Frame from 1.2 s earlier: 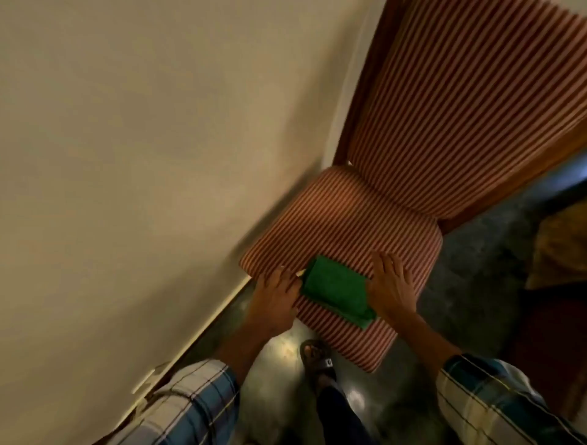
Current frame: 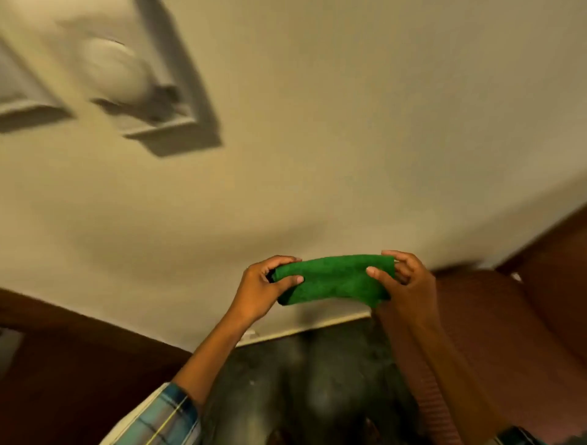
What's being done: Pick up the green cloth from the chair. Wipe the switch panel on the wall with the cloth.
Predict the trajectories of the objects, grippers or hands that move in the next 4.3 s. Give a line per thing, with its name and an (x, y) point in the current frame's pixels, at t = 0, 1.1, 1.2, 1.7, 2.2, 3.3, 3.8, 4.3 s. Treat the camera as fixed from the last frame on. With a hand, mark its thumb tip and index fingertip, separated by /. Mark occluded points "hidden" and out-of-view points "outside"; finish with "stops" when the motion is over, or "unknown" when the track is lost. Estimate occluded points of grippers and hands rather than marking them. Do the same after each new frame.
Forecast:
green cloth: (336, 279) outside (1, 150) outside outside outside outside outside
left hand: (301, 280)/(302, 264) (46, 205)/(34, 195) (32, 203)/(20, 193) outside outside outside outside outside
right hand: (370, 275)/(381, 257) (2, 82)/outside outside outside outside outside outside outside

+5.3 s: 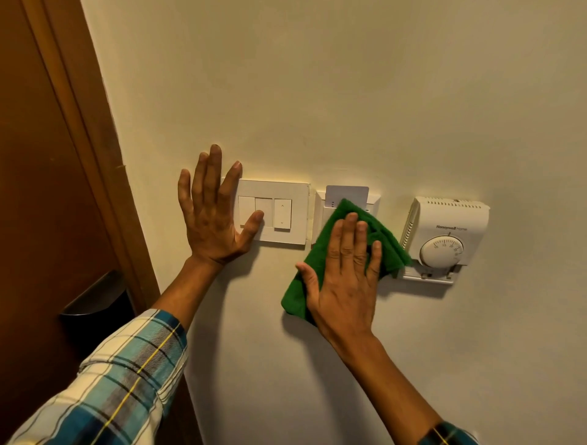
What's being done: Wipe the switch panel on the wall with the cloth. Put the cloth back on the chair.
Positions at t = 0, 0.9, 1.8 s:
green cloth: (338, 259) (340, 269) outside
left hand: (259, 206)/(232, 158) (260, 209)/(226, 162) outside
right hand: (300, 259)/(338, 219) (355, 243)/(399, 207) outside

